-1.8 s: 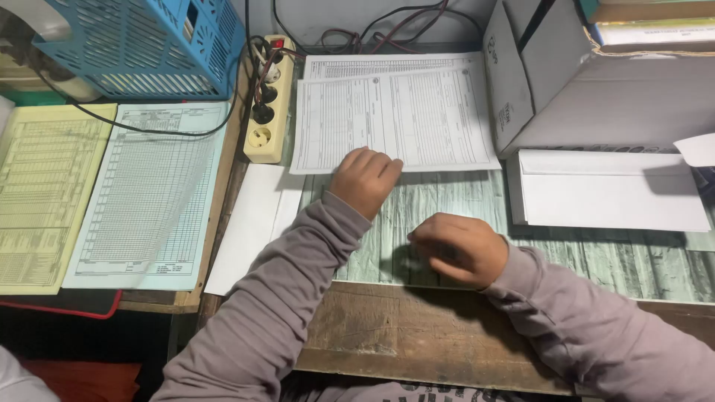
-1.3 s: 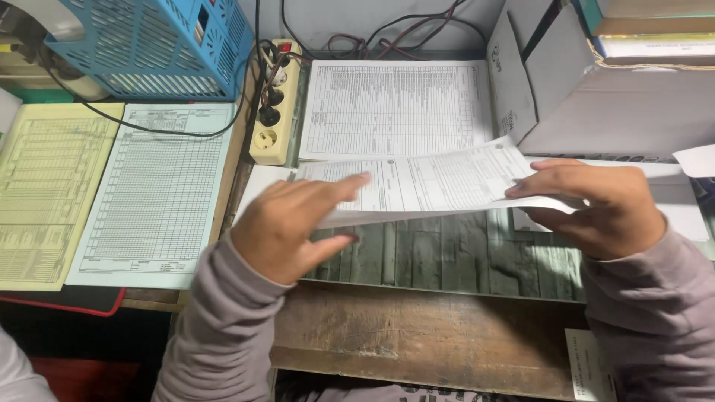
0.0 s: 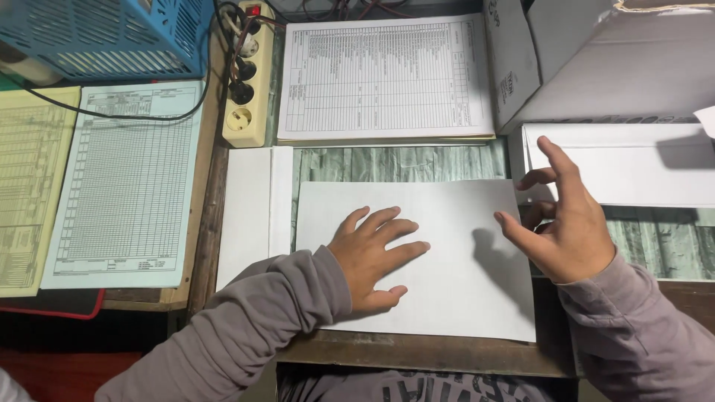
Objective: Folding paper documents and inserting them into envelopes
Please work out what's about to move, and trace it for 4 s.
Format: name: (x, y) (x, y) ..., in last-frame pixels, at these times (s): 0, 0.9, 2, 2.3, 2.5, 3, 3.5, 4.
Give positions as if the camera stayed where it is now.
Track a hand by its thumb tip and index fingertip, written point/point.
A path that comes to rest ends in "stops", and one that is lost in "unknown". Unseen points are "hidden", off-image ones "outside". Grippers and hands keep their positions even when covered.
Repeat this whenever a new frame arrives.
white printed form sheet: (416, 257) (402, 247) stops
left hand: (403, 291)/(424, 248) (409, 279)/(418, 226) (398, 258)/(402, 201) (413, 274)/(410, 204) stops
right hand: (503, 218)/(540, 143) (467, 260)/(452, 239) (445, 305)/(414, 239) (445, 307)/(414, 240) (437, 295)/(418, 217) (429, 279)/(429, 198) (437, 328)/(428, 238) (417, 274)/(434, 197)

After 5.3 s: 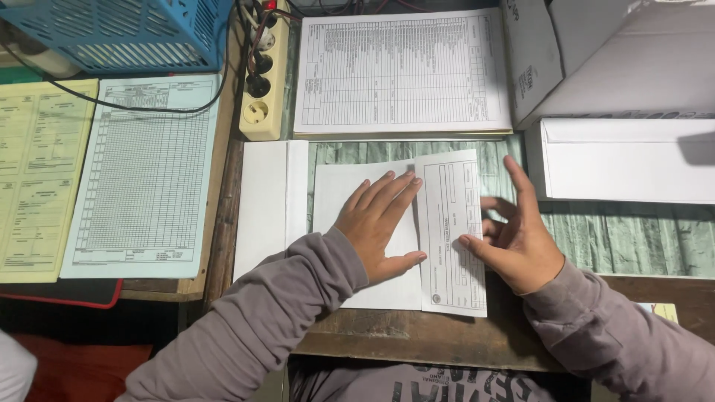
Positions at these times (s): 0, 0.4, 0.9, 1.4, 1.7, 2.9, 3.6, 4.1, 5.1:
white printed form sheet: (416, 232) (453, 219) (436, 223) (436, 222) (437, 229) (420, 229) stops
left hand: (426, 254)/(420, 182) (290, 213)/(311, 124) (407, 258)/(415, 204) (428, 290)/(441, 227) (435, 294)/(446, 235) (417, 245)/(423, 189) (434, 279)/(428, 198) (434, 297)/(423, 191) (434, 299)/(424, 199)
right hand: (471, 241)/(518, 159) (517, 250)/(518, 217) (492, 244)/(482, 235) (506, 211)/(496, 213) (502, 236)/(476, 204) (431, 269)/(426, 206) (442, 256)/(445, 188) (444, 325)/(447, 245) (427, 213)/(418, 159)

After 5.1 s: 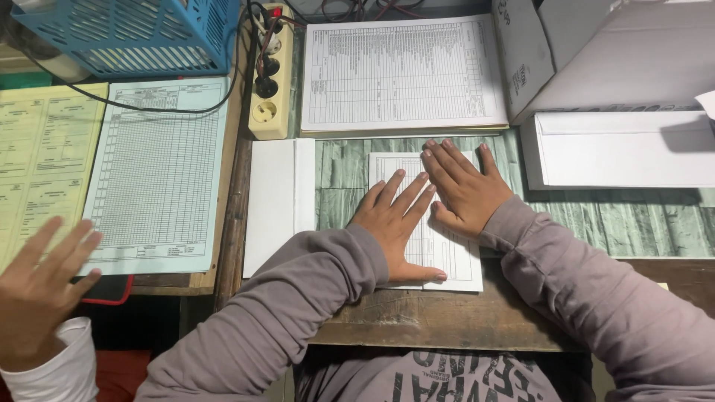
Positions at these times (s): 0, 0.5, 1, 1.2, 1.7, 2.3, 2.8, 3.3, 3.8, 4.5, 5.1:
white printed form sheet: (427, 221) (426, 219) (426, 217) (427, 214) (430, 209) (432, 203) (433, 205) (447, 159) (417, 207) (438, 208) (444, 208)
left hand: (444, 283)/(431, 189) (424, 370)/(410, 316) (435, 261)/(436, 215) (436, 259)/(437, 212) (438, 252)/(436, 200) (399, 202)/(370, 150) (397, 191)/(374, 133) (376, 174)/(349, 135) (389, 181)/(368, 158) (425, 209)/(430, 189) (439, 234)/(430, 178)
right hand: (433, 204)/(423, 152) (439, 203)/(424, 151) (443, 191)/(449, 138) (448, 202)/(459, 144) (447, 199)/(480, 118) (469, 185)/(500, 112) (454, 189)/(496, 108) (469, 182)/(475, 159) (457, 212)/(439, 218) (444, 232)/(437, 182) (469, 204)/(451, 156)

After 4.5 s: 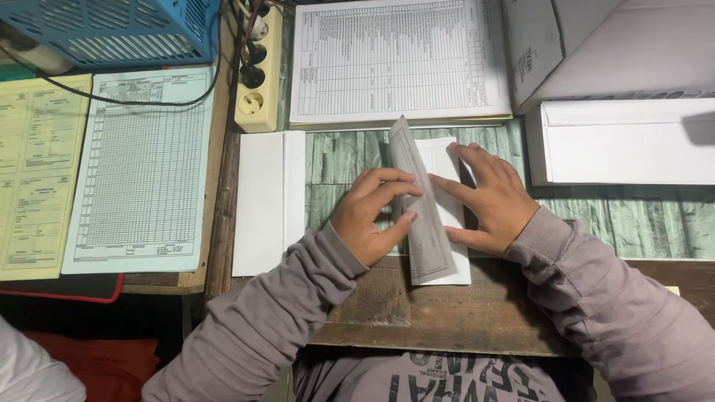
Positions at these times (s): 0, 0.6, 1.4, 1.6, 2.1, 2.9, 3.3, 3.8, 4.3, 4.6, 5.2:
left hand: (415, 212)/(421, 191) (432, 237)/(423, 177) (432, 240)/(422, 178) (437, 250)/(420, 173) (429, 261)/(415, 160) (429, 274)/(408, 152) (431, 277)/(404, 155) (427, 321)/(423, 210) (434, 249)/(416, 241) (441, 260)/(435, 245) (445, 259)/(444, 240)
right hand: (439, 233)/(432, 179) (466, 203)/(448, 151) (436, 219)/(439, 156) (437, 222)/(436, 164) (439, 223)/(432, 172) (431, 241)/(401, 213) (424, 221)/(405, 169) (426, 205)/(409, 153) (447, 177)/(443, 169) (604, 189)/(597, 143) (615, 182)/(613, 171)

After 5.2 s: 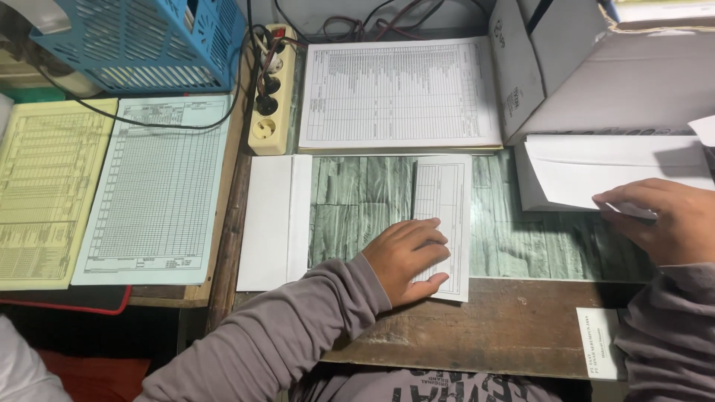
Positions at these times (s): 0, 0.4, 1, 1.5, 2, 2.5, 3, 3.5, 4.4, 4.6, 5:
white printed form sheet: (441, 228) (449, 234) (454, 275) (454, 275) (454, 275) (454, 275) (454, 275) (454, 275) (454, 275) (454, 275) (456, 222)
white envelope: (620, 171) (523, 203) (458, 215) (442, 199) (418, 199) (426, 207) (415, 192) (424, 196) (419, 192) (403, 180) (386, 170)
left hand: (446, 275)/(444, 257) (454, 285)/(449, 240) (433, 230)/(417, 254) (415, 248)/(438, 228) (398, 210)/(396, 182) (414, 222)/(415, 195) (387, 203)/(364, 148) (433, 248)/(373, 154) (399, 231)/(363, 146) (394, 218)/(353, 140) (384, 208)/(341, 137)
right hand: (601, 207)/(600, 197) (526, 243)/(527, 227) (474, 202)/(487, 133) (470, 207)/(460, 180) (452, 219)/(448, 176) (436, 221)/(440, 187) (429, 221)/(428, 204) (428, 256)/(423, 233) (443, 221)/(438, 212) (436, 235)/(435, 219) (440, 241)/(456, 169)

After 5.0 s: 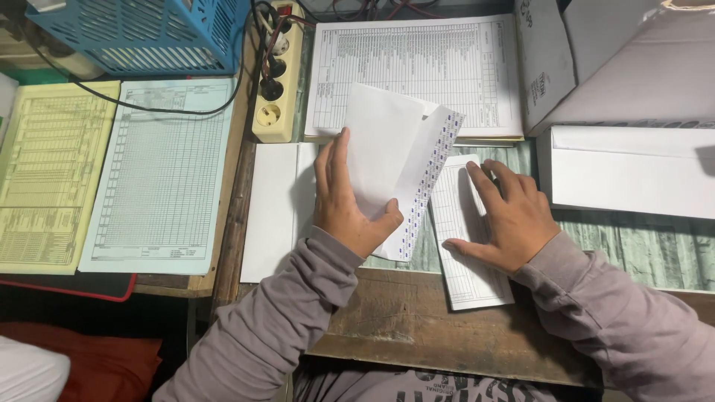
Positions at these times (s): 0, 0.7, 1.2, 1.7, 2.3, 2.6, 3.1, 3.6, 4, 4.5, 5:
white printed form sheet: (469, 231) (493, 229) (491, 226) (497, 220) (417, 208) (441, 195) (422, 197) (462, 181) (475, 180) (463, 201) (469, 189)
white envelope: (393, 170) (381, 163) (374, 162) (382, 169) (363, 157) (377, 171) (381, 170) (381, 179) (381, 182) (385, 168) (380, 162)
left hand: (391, 207)/(346, 130) (382, 192)/(329, 125) (377, 186)/(321, 124) (387, 187)/(328, 129) (371, 188)/(329, 140) (383, 201)/(325, 130) (410, 206)/(341, 133) (406, 206)/(318, 129) (404, 205)/(329, 123) (410, 201)/(328, 125) (390, 198)/(322, 128)
right hand: (450, 240)/(470, 164) (474, 264)/(481, 172) (480, 229)/(488, 162) (499, 257)/(515, 207) (494, 229)/(448, 204) (459, 211)/(463, 187) (407, 260)/(444, 197) (470, 203)/(480, 159) (470, 193)/(469, 173) (462, 225)/(437, 185) (469, 203)/(458, 182)

